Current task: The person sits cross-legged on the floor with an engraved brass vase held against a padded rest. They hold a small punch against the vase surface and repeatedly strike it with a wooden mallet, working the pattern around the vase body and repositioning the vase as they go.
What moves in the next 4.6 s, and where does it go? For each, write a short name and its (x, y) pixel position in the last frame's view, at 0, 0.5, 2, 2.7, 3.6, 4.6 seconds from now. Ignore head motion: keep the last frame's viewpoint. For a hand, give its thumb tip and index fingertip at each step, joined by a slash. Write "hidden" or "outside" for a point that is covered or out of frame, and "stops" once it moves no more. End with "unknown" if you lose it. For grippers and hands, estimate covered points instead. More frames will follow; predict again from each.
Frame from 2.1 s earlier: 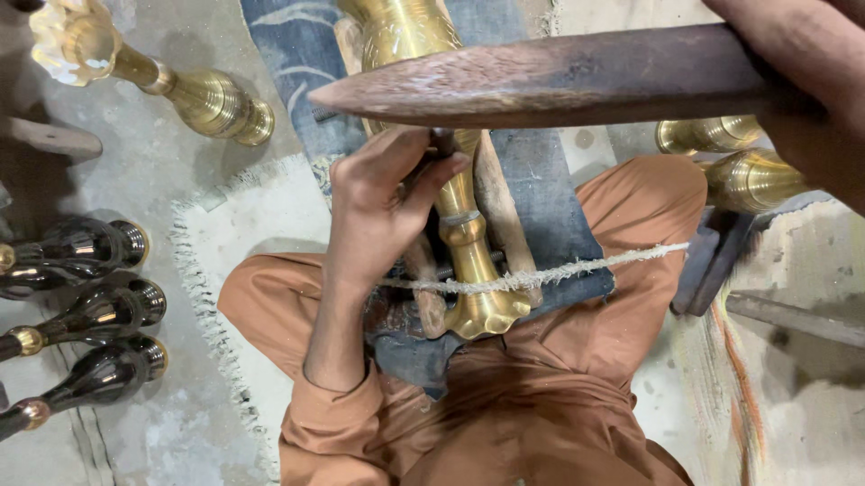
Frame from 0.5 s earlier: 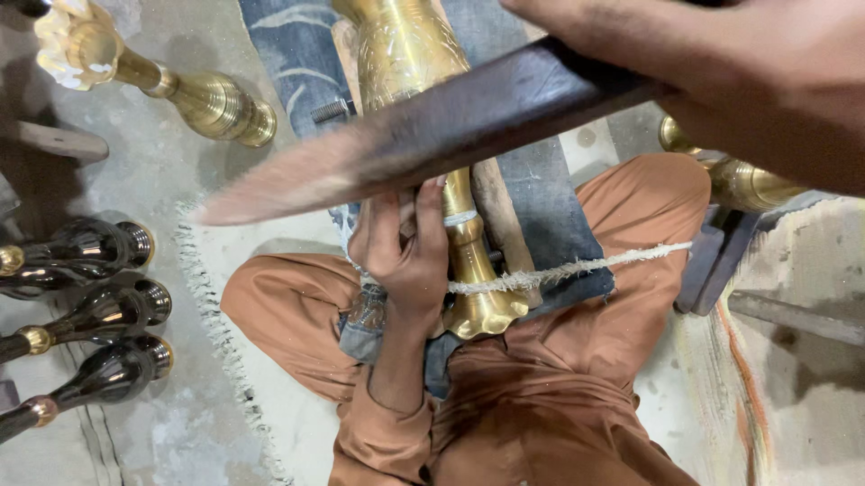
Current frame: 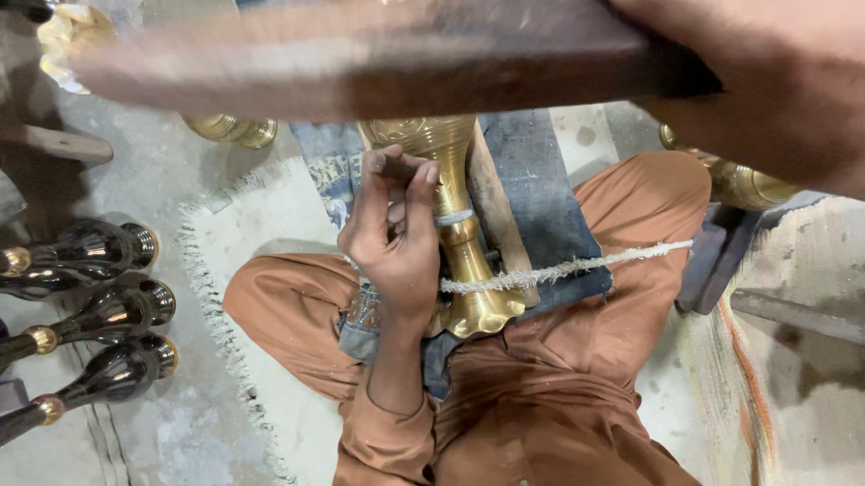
wooden mallet: (406, 61) (497, 72) (571, 88) (692, 78) (671, 131) (655, 138)
small metal punch: (396, 169) (394, 166) (492, 127) (492, 136) (447, 334) (407, 217)
left hand: (427, 170)/(411, 153) (427, 167)/(404, 146) (486, 157)/(494, 97) (481, 165)/(492, 107) (460, 344)/(452, 308) (413, 224)/(408, 191)
right hand: (623, 77)/(583, 4) (683, 90)/(665, 17) (593, 148)/(629, 93) (593, 163)/(646, 123) (626, 219)/(657, 200) (632, 253)/(658, 192)

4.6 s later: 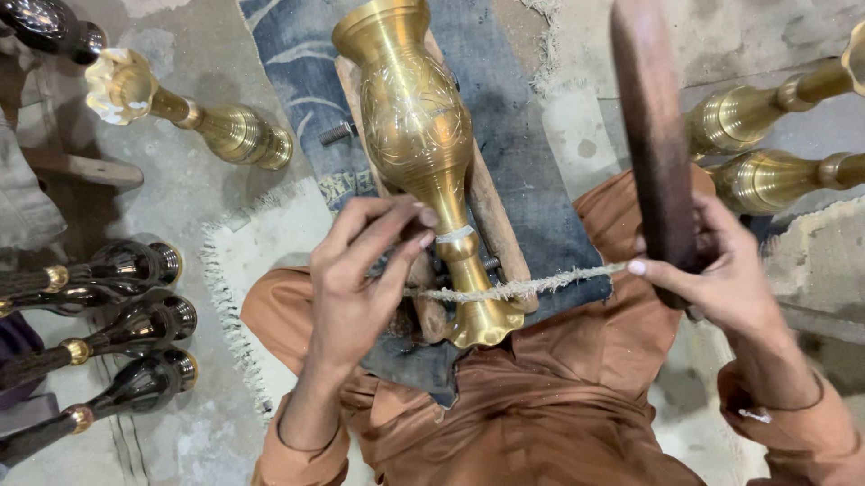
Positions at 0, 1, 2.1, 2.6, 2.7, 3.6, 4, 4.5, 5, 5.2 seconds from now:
wooden mallet: (655, 149) (644, 90) (473, 109) (509, 137) (446, 76) (503, 158) (516, 165) (439, 85) (519, 187) (523, 189)
small metal punch: (412, 229) (425, 170) (410, 177) (413, 188) (409, 184) (417, 219) (419, 225) (424, 204) (428, 245) (419, 230)
left hand: (418, 237)/(412, 205) (442, 187)/(427, 148) (433, 187)/(405, 167) (433, 193)/(407, 166) (432, 192)/(406, 172) (437, 199)/(424, 185) (435, 208)/(425, 194) (443, 206)/(422, 188) (443, 211)/(440, 201) (449, 216)/(444, 205)
right hand: (639, 262)/(663, 201) (795, 174)/(832, 101) (675, 139)/(644, 60) (667, 148)/(653, 46) (668, 163)/(615, 74) (685, 186)/(606, 105) (671, 178)/(601, 106) (654, 170)/(609, 70) (655, 195)/(630, 114) (660, 199)/(639, 120)

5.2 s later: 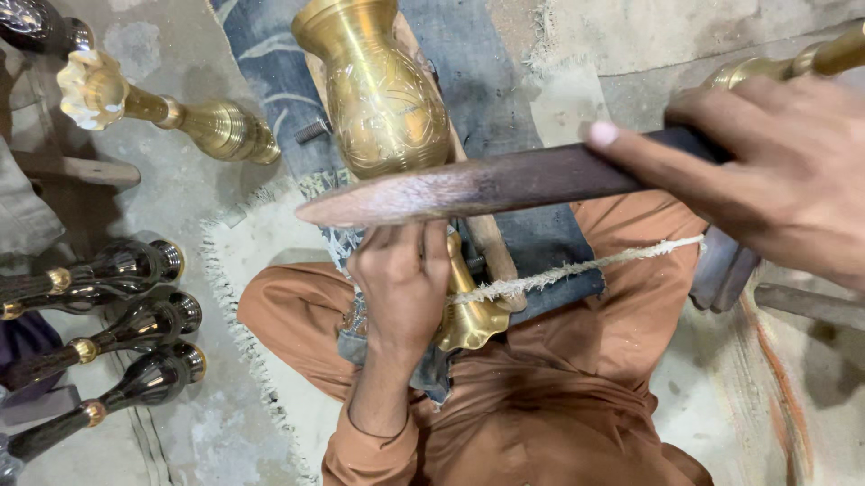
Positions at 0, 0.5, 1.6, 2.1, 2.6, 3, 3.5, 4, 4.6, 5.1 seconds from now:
wooden mallet: (514, 181) (600, 110) (594, 127) (613, 80) (750, 52) (750, 45) (569, 127) (570, 105) (563, 124) (641, 70)
small metal punch: (406, 226) (371, 181) (452, 165) (457, 152) (461, 156) (455, 160) (453, 177) (450, 173) (449, 180) (451, 186)
left hand: (438, 210)/(432, 199) (408, 198)/(377, 153) (460, 181)/(454, 148) (471, 177)/(467, 125) (463, 186)/(457, 132) (459, 189)/(453, 141) (457, 194)/(460, 165) (453, 198)/(451, 159) (452, 204)/(450, 174) (449, 212)/(447, 177)
right hand: (660, 187)/(632, 105) (699, 187)/(721, 107) (744, 178)/(782, 85) (727, 172)/(758, 62) (688, 176)/(747, 20) (739, 163)/(773, 29) (723, 169)/(743, 47) (680, 173)/(690, 56) (681, 174)/(674, 66) (706, 184)/(730, 65)

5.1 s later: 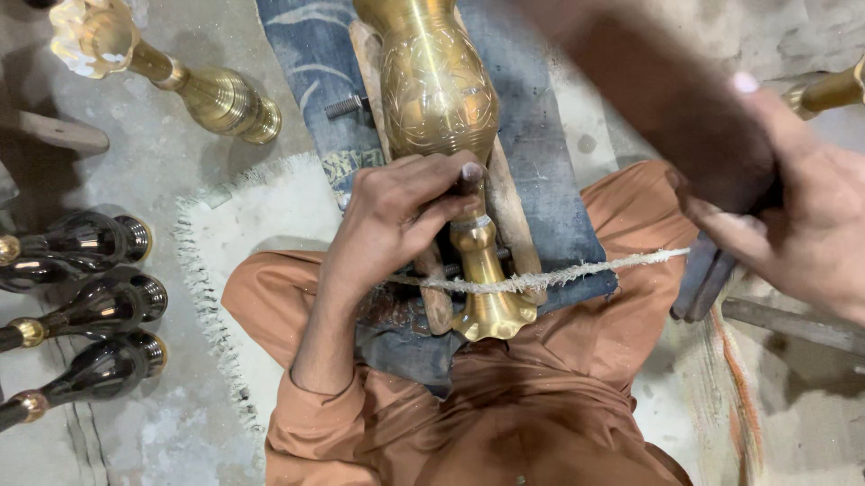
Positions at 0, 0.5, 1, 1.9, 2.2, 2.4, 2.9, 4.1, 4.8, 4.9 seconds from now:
wooden mallet: (655, 88) (599, 112) (641, 106) (720, 81) (666, 79) (587, 83) (573, 89) (551, 112) (716, 124) (712, 138)
small metal punch: (468, 180) (448, 189) (480, 152) (480, 156) (473, 165) (468, 169) (441, 164) (454, 173) (454, 343) (452, 333)
left hand: (463, 206)/(465, 171) (463, 208)/(461, 170) (485, 185)/(475, 127) (484, 191)/(478, 138) (475, 193)/(464, 142) (474, 197)/(460, 147) (461, 181)/(443, 143) (468, 189)/(458, 150) (470, 348)/(458, 322) (468, 351)/(482, 326)
right hand: (702, 199)/(741, 90) (724, 199)/(758, 95) (755, 196)/(794, 118) (710, 167)/(764, 66) (690, 166)/(726, 45) (700, 170)/(718, 79) (723, 150)/(715, 71) (701, 154)/(680, 74) (694, 239)/(750, 189) (681, 249)/(732, 203)

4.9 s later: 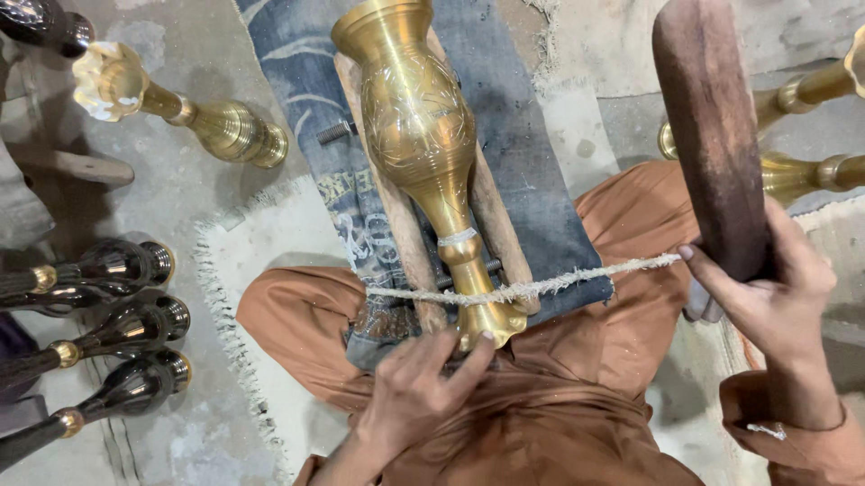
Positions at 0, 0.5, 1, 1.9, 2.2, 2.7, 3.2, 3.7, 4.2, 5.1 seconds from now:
wooden mallet: (714, 135) (662, 154) (639, 137) (635, 129) (819, 77) (546, 122) (468, 128) (707, 78) (742, 120) (491, 82)
small metal punch: (455, 344) (439, 291) (421, 229) (472, 160) (481, 161) (446, 177) (417, 207) (480, 163) (432, 188) (428, 163)
left hand: (475, 360)/(486, 335) (493, 345)/(491, 308) (410, 246)/(422, 209) (477, 181)/(471, 146) (481, 181)/(480, 143) (465, 176)/(448, 162) (447, 181)/(424, 166) (487, 175)/(491, 150) (476, 191)/(448, 165) (457, 174)/(434, 159)
right hand: (690, 250)/(740, 200) (655, 259)/(699, 207) (643, 252)/(663, 221) (716, 210)/(739, 126) (741, 178)/(780, 94) (725, 121)/(658, 48) (651, 123)/(659, 59) (694, 169)/(731, 70) (720, 218)/(788, 167) (661, 82)/(650, 43)

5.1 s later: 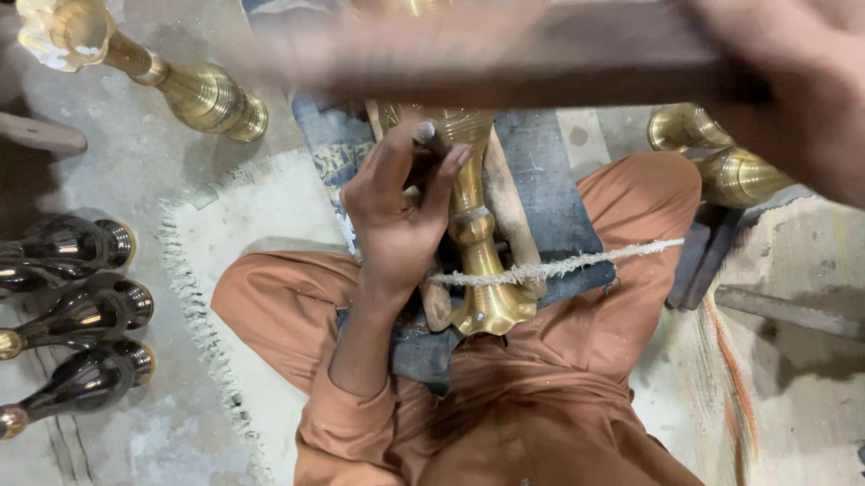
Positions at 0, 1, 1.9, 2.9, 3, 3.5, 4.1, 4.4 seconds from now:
wooden mallet: (500, 57) (453, 130) (530, 141) (399, 124) (408, 125) (685, 65) (573, 97) (660, 94)
small metal punch: (430, 140) (406, 204) (404, 214) (413, 213) (415, 207) (458, 138) (498, 126) (518, 131)
left hand: (459, 153)/(437, 135) (436, 174)/(414, 170) (423, 176)/(408, 173) (431, 186)/(414, 172) (443, 172)/(420, 158) (470, 155)/(451, 134) (483, 153)/(489, 117) (485, 155)/(500, 134)
right hand: (676, 65)/(667, 24) (589, 77)/(542, 3) (684, 104)/(696, 79) (648, 107)/(652, 27) (660, 88)/(643, 28) (672, 128)/(714, 13) (629, 156)/(699, 66) (616, 186)/(692, 110)

